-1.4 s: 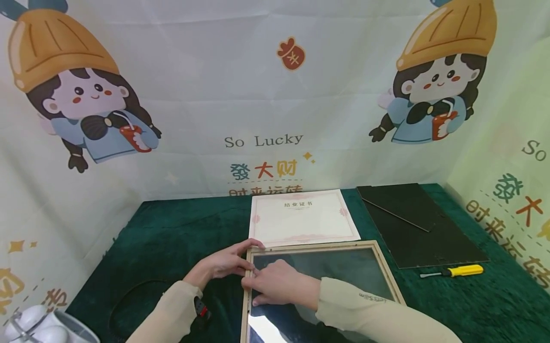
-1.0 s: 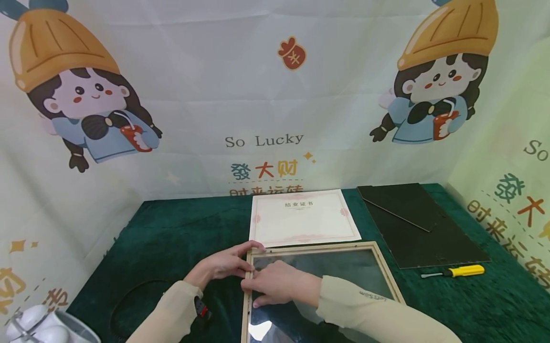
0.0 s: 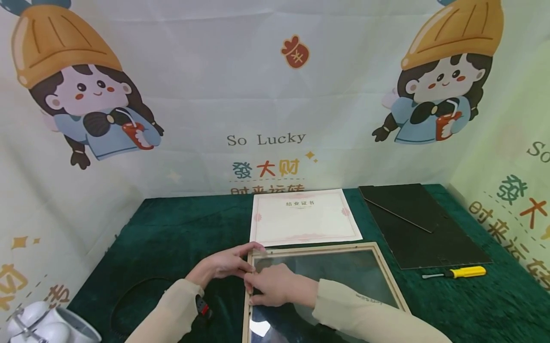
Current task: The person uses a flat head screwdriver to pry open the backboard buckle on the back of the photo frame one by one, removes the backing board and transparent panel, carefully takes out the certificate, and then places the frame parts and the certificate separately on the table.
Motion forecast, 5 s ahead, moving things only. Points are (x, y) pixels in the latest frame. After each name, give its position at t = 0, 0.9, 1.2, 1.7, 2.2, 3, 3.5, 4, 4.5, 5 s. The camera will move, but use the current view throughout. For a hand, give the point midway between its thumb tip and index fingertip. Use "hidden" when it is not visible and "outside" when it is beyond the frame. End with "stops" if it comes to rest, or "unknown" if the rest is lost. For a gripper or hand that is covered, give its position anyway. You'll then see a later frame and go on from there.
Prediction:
transparent panel: (324, 304) (325, 304) (324, 303) (329, 305) (348, 294) (426, 254) (415, 236) (394, 218) (381, 210) (331, 212)
left hand: (256, 254) (257, 254) (255, 253) (256, 253) (256, 251) (257, 250) (255, 255) (253, 256) (253, 263) (239, 299)
right hand: (247, 289) (248, 286) (247, 283) (255, 274) (292, 249) (434, 168) (452, 157) (446, 162) (425, 171) (384, 182)

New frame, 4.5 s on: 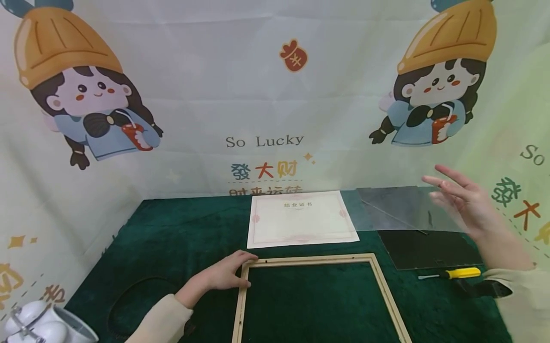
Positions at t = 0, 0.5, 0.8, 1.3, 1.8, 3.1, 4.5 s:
transparent panel: (378, 212) (328, 213) (301, 214) (258, 221) (225, 224) (204, 226) hidden
left hand: (251, 264) (237, 299) (237, 307) stops
right hand: (420, 173) (380, 183) (353, 185) (309, 192) (273, 197) (244, 220) unknown

